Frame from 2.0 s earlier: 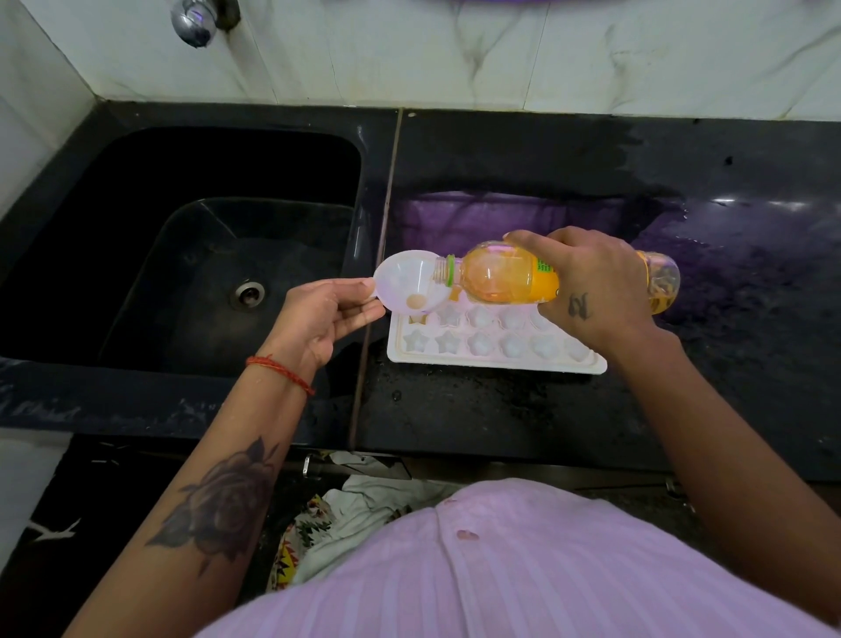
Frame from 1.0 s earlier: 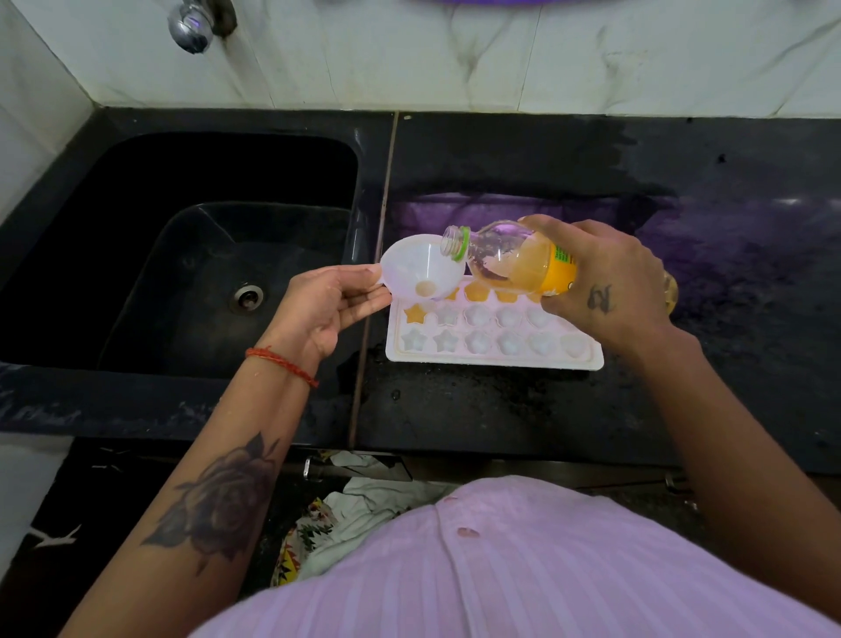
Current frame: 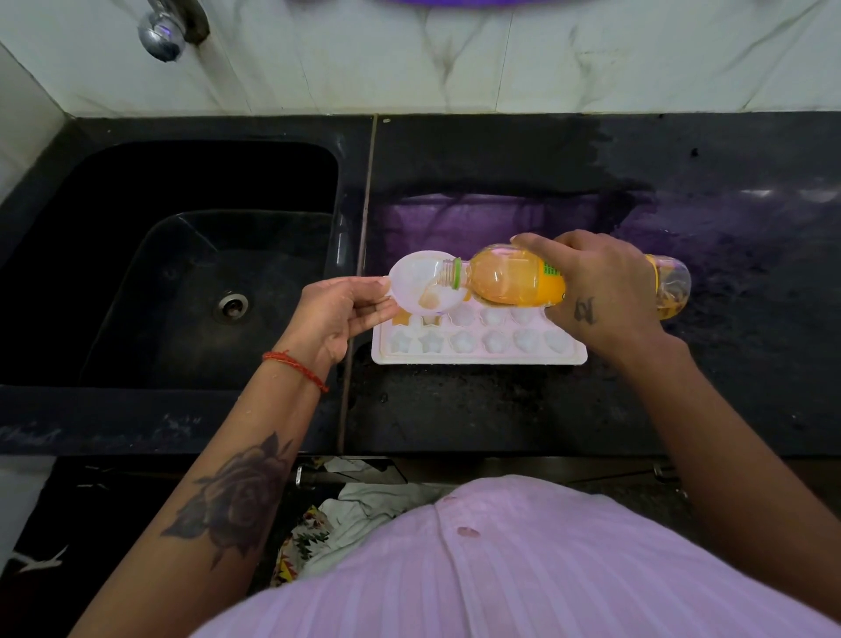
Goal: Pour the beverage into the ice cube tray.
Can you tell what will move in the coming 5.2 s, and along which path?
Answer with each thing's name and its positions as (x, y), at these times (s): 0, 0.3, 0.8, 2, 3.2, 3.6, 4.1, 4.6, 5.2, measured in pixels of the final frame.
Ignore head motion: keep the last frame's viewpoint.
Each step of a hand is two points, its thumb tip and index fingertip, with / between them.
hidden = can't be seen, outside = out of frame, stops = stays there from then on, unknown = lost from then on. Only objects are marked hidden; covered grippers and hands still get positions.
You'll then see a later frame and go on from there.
clear plastic drink bottle with orange label: (568, 280) (561, 281) (595, 287) (604, 285) (655, 299) (652, 296) (689, 306) (693, 306) (706, 301)
small white plastic funnel: (427, 283) (427, 280) (459, 276) (468, 273) (499, 282) (505, 272) (535, 277) (534, 280) (552, 270)
left hand: (388, 290)/(389, 286) (388, 287)/(388, 283) (419, 282)/(420, 279) (427, 278)/(428, 275) (458, 284)/(461, 281) (463, 277)/(466, 273) (494, 277)/(497, 275) (494, 280)/(497, 278) (508, 271)/(511, 269)
right hand: (552, 288)/(525, 228) (542, 304)/(527, 231) (575, 309)/(561, 234) (577, 308)/(571, 231) (625, 312)/(614, 243) (623, 317)/(619, 240) (647, 320)/(648, 249) (658, 318)/(650, 248) (661, 319)/(670, 244)

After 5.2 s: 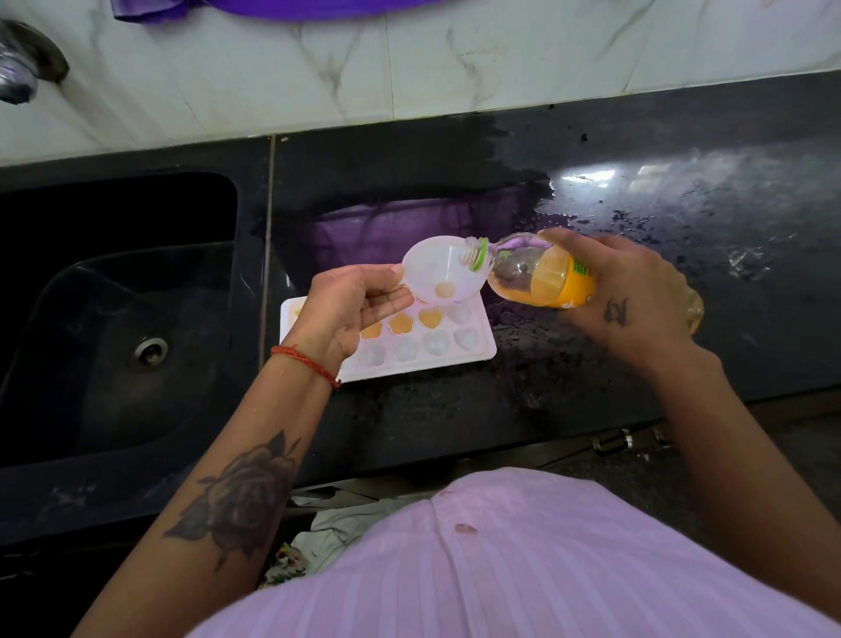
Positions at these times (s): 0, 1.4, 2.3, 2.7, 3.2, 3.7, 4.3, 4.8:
clear plastic drink bottle with orange label: (585, 280) (616, 287) (541, 265) (426, 285) (406, 320) (429, 313) (427, 315) (462, 323)
small white plastic funnel: (443, 271) (460, 277) (415, 268) (293, 310) (277, 336) (283, 337) (287, 328) (311, 326)
left hand: (401, 278)/(403, 276) (421, 280)/(423, 280) (369, 279)/(373, 277) (242, 327)/(244, 322) (233, 355)/(235, 351) (240, 355)/(242, 350) (241, 346)/(242, 341) (270, 338)/(267, 337)
right hand: (551, 303)/(544, 230) (583, 301)/(569, 233) (524, 301)/(515, 211) (414, 328)/(386, 236) (400, 348)/(357, 274) (417, 330)/(372, 268) (415, 343)/(381, 266) (455, 341)/(413, 273)

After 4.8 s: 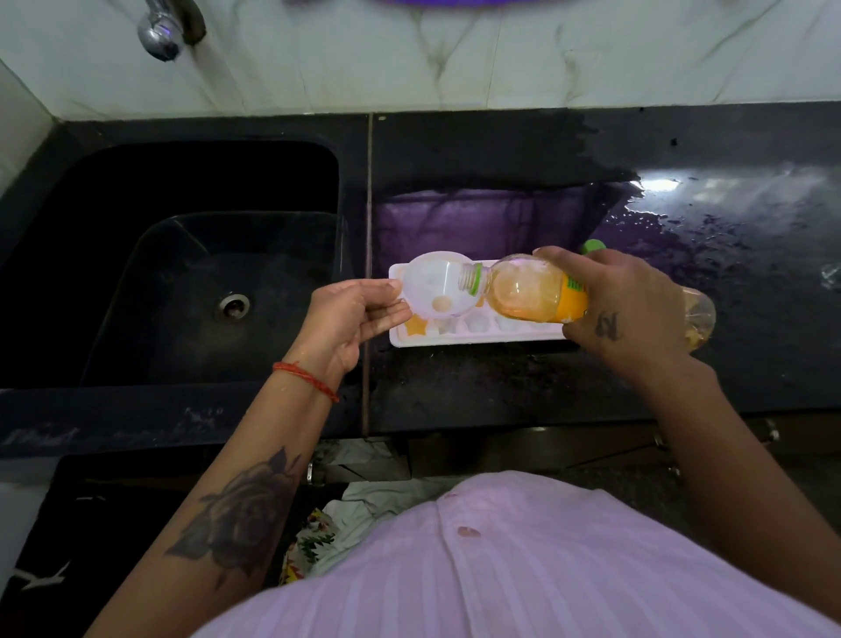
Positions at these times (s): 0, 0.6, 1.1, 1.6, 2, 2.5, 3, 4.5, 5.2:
clear plastic drink bottle with orange label: (586, 296) (589, 288) (604, 292) (633, 294) (627, 293) (664, 299) (677, 304) (711, 308) (746, 311)
small white plastic funnel: (439, 285) (442, 287) (464, 282) (480, 287) (480, 284) (514, 282) (518, 287) (551, 279) (587, 276)
left hand: (399, 292)/(398, 291) (404, 295)/(402, 292) (423, 288)/(422, 286) (442, 293)/(440, 291) (440, 290)/(438, 288) (475, 284)/(472, 281) (480, 287)/(476, 286) (511, 278)/(511, 278) (543, 272)/(546, 273)
right hand: (574, 313)/(544, 245) (570, 304)/(543, 236) (583, 315)/(567, 238) (605, 305)/(585, 240) (603, 311)/(584, 239) (631, 313)/(623, 241) (641, 316)/(627, 248) (675, 320)/(666, 249) (708, 318)/(705, 246)

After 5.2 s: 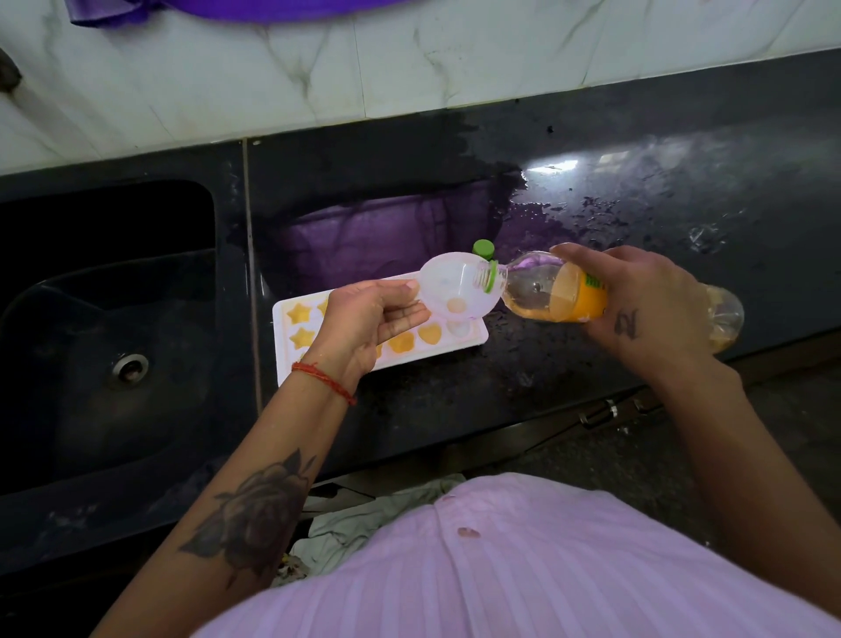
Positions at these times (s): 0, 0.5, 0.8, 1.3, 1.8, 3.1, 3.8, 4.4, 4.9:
clear plastic drink bottle with orange label: (606, 297) (612, 297) (599, 296) (553, 274) (461, 163) (398, 164) stops
small white plastic funnel: (457, 287) (458, 292) (456, 289) (447, 283) (367, 235) (304, 217) stops
green bottle cap: (484, 249) (484, 249) (484, 249) (484, 249) hidden (479, 253) (392, 63) (395, 64) (393, 72)
left hand: (417, 289)/(419, 290) (420, 294)/(420, 295) (417, 292)/(417, 292) (403, 290)/(407, 289) (326, 255)/(328, 253) (411, 189)/(363, 116) (428, 138)/(391, 94) stops
right hand: (577, 309)/(560, 240) (583, 310)/(560, 245) (570, 308)/(556, 242) (534, 311)/(536, 209) (433, 201)/(448, 106) (483, 257)/(464, 248) (394, 62)/(369, 62) (375, 76)/(409, 68) (383, 57)/(360, 56)

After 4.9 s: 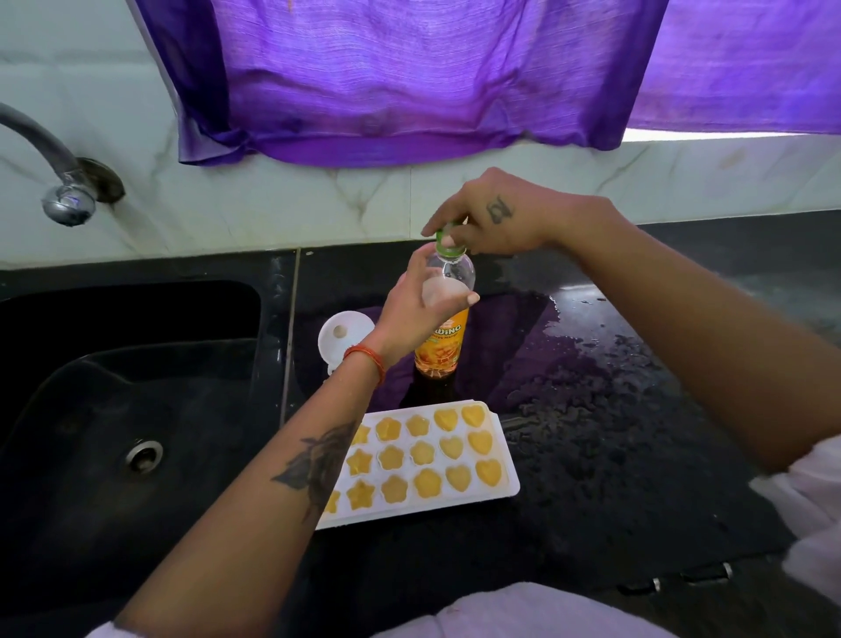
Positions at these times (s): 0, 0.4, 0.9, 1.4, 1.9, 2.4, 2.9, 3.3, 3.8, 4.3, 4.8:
clear plastic drink bottle with orange label: (444, 313) (444, 312) (442, 311) (442, 310) (444, 310) (443, 315) (445, 316) (439, 315) (448, 313) (444, 264) (432, 207)
green bottle cap: (449, 241) (449, 233) (442, 232) (442, 232) (451, 233) (450, 235) (455, 238) (449, 246) (457, 245) (454, 187) (437, 142)
left hand: (474, 293)/(440, 245) (475, 294)/(451, 241) (472, 292)/(436, 242) (473, 291)/(439, 241) (477, 296)/(441, 244) (478, 299)/(443, 247) (483, 304)/(447, 244) (463, 324)/(436, 265) (437, 353)/(427, 311) (383, 294)/(383, 276) (350, 294)/(328, 322)
right hand: (442, 229)/(421, 223) (427, 239)/(467, 226) (432, 230)/(426, 218) (432, 233)/(442, 215) (433, 231)/(452, 221) (431, 236)/(460, 225) (432, 227)/(469, 227) (441, 246)/(466, 238) (447, 352)/(475, 302) (431, 305)/(451, 270) (421, 241)/(444, 216)

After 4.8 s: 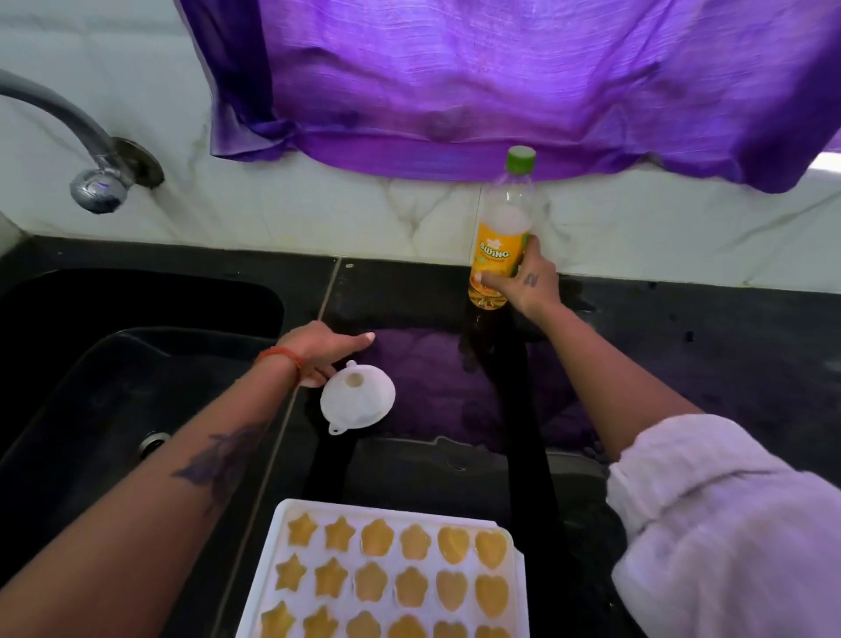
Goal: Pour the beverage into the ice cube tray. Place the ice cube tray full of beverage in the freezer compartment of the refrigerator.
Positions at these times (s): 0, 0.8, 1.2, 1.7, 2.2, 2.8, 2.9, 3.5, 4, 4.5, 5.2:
small white plastic funnel: (357, 397) (378, 340) (399, 296) (395, 292) (367, 353) hidden hidden hidden hidden hidden hidden
left hand: (375, 336)/(344, 365) (395, 317)/(389, 304) (410, 274)/(404, 266) (395, 288)/(379, 254) (204, 590)/(189, 536) outside unknown
right hand: (477, 278)/(514, 249) (510, 520)/(490, 495) (517, 541)/(495, 511) (511, 537)/(492, 512) (414, 533)/(428, 474) outside outside unknown

